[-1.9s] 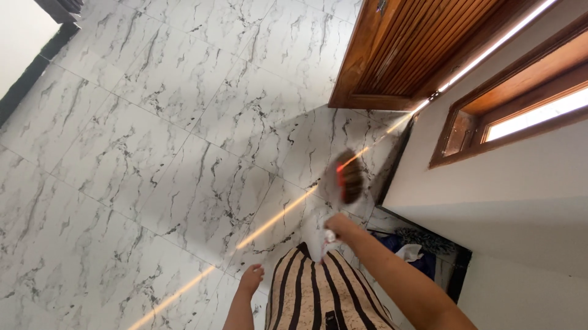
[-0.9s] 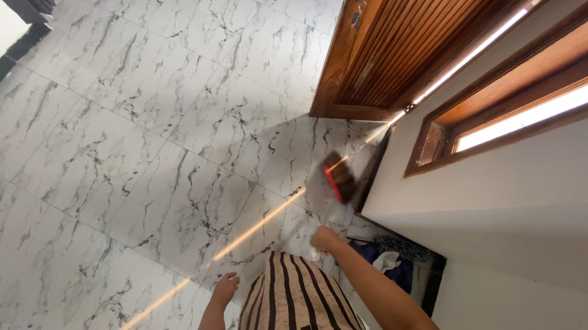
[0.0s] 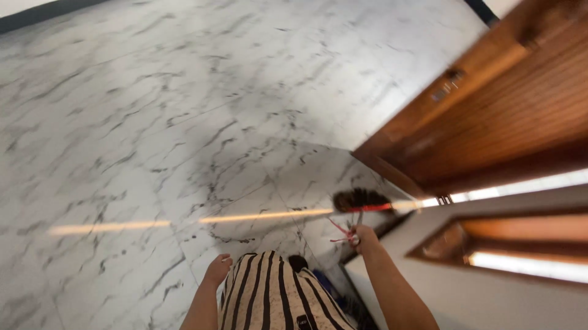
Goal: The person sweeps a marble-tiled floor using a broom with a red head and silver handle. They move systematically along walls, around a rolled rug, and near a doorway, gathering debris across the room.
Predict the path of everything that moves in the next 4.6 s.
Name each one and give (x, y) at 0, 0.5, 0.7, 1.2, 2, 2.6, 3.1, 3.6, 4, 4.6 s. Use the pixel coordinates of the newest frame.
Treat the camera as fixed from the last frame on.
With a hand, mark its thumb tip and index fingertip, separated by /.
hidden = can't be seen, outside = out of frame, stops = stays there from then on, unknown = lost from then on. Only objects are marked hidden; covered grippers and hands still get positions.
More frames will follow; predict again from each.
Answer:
broom with red head and silver handle: (361, 208) (270, 158) (210, 164) outside outside outside (40, 308) outside (63, 234) outside
left hand: (232, 257)/(230, 254) (237, 324)/(235, 320) outside outside outside outside outside outside outside outside
right hand: (351, 227)/(348, 230) (303, 202)/(307, 204) (277, 200)/(278, 203) outside outside outside (148, 306)/(151, 299) (144, 305)/(150, 306) (131, 284)/(134, 282) outside

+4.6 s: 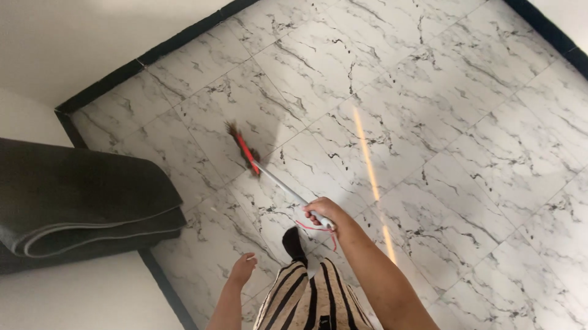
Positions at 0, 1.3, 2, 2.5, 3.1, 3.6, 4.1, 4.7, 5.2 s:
broom with red head and silver handle: (256, 164) (220, 126) (268, 44) (252, 42) (259, 4) (275, 9) outside (370, 10) outside
left hand: (256, 259)/(256, 254) (225, 230)/(227, 227) (235, 156)/(235, 156) (209, 120)/(212, 120) (208, 109)/(211, 113) (220, 87)/(222, 91) (249, 54)/(250, 59) (267, 45)/(266, 50) (265, 5)/(266, 11)
right hand: (307, 209)/(307, 213) (272, 144)/(273, 149) (299, 96)/(300, 99) (294, 82)/(294, 87) (266, 68)/(269, 71) (303, 51)/(301, 55) (308, 20)/(309, 20) (365, 51)/(366, 56) outside

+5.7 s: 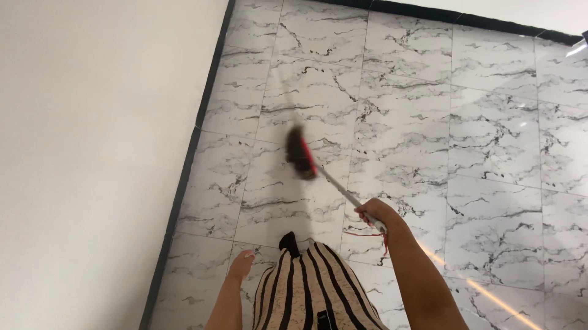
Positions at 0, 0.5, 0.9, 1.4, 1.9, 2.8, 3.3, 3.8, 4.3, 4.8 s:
broom with red head and silver handle: (313, 163) (257, 127) (265, 125) (348, 68) (295, 80) (284, 0) (380, 27) outside outside outside
left hand: (254, 255)/(255, 250) (248, 246)/(249, 241) (250, 215)/(249, 215) (277, 174)/(276, 173) (269, 163)/(267, 163) (258, 97)/(257, 100) (264, 75)/(264, 81) (262, 67)/(260, 73) (295, 38)/(295, 44) (303, 26)/(301, 33)
right hand: (355, 211)/(357, 217) (300, 182)/(301, 187) (325, 160)/(324, 167) (346, 126)/(345, 130) (347, 122)/(347, 128) (318, 56)/(319, 58) (368, 70)/(369, 77) (326, 33)/(325, 37) (381, 36)/(384, 41) outside

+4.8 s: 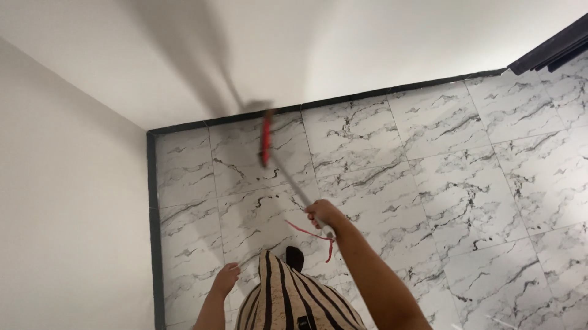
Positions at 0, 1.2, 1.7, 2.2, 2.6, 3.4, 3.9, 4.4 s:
broom with red head and silver handle: (270, 153) (240, 114) (342, 109) (303, 83) (357, 116) (344, 86) (421, 72) (382, 107)
left hand: (241, 265)/(241, 262) (234, 196)/(234, 196) (230, 165)/(232, 166) (244, 161)/(245, 162) (269, 137)/(268, 139) (301, 118)/(299, 122) (292, 120)/(289, 124) (311, 120)/(309, 122)
right hand: (306, 210)/(307, 213) (285, 166)/(286, 170) (336, 157)/(340, 161) (325, 137)/(321, 142) (366, 157)/(368, 165) (365, 132)/(362, 136) (373, 124)/(380, 126) (392, 155)/(392, 159)

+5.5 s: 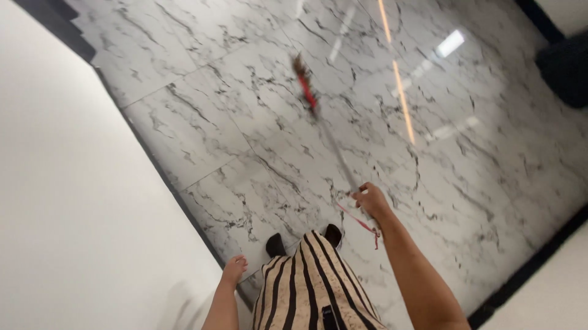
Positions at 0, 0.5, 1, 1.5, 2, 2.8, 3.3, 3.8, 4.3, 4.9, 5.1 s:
broom with red head and silver handle: (314, 108) (349, 182) (286, 132) (412, 172) (316, 100) (440, 117) (364, 23) (465, 86) (340, 11) (488, 62) (471, 62)
left hand: (244, 256)/(246, 254) (237, 241)/(239, 238) (239, 241)/(241, 240) (256, 226)/(257, 225) (289, 190)/(288, 189) (318, 140)/(315, 141) (312, 110)/(310, 113) (320, 98)/(318, 101) (306, 104)/(304, 108) (348, 92)/(344, 96) (363, 84)/(359, 87)
right hand: (353, 196)/(358, 195) (337, 227)/(337, 232) (325, 206)/(328, 206) (389, 216)/(389, 220) (365, 167)/(365, 166) (415, 154)/(414, 158) (400, 91)/(397, 91) (433, 112)/(429, 118) (384, 68)/(384, 73) (456, 97)/(455, 103) (451, 93)/(449, 99)

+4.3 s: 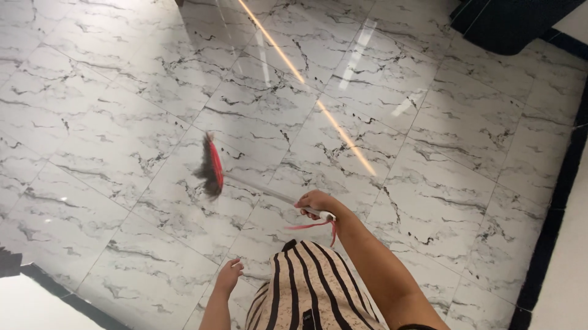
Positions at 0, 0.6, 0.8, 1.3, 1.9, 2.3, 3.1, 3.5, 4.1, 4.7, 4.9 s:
broom with red head and silver handle: (221, 174) (403, 131) (387, 135) (356, 69) (451, 82) (330, 25) outside outside outside outside outside
left hand: (241, 263)/(242, 259) (278, 223)/(278, 220) (289, 206)/(288, 204) (310, 177)/(308, 176) (311, 149)/(309, 153) (315, 97)/(314, 100) (303, 76)/(301, 81) (311, 39)/(307, 46) (278, 41)/(278, 45) (230, 6)/(232, 10) (219, 4)/(221, 15)
right hand: (298, 205)/(300, 209) (388, 185)/(390, 189) (381, 181)/(383, 188) (425, 128)/(417, 129) (428, 115)/(428, 118) (374, 60)/(372, 66) (378, 14)/(382, 15) outside outside outside outside

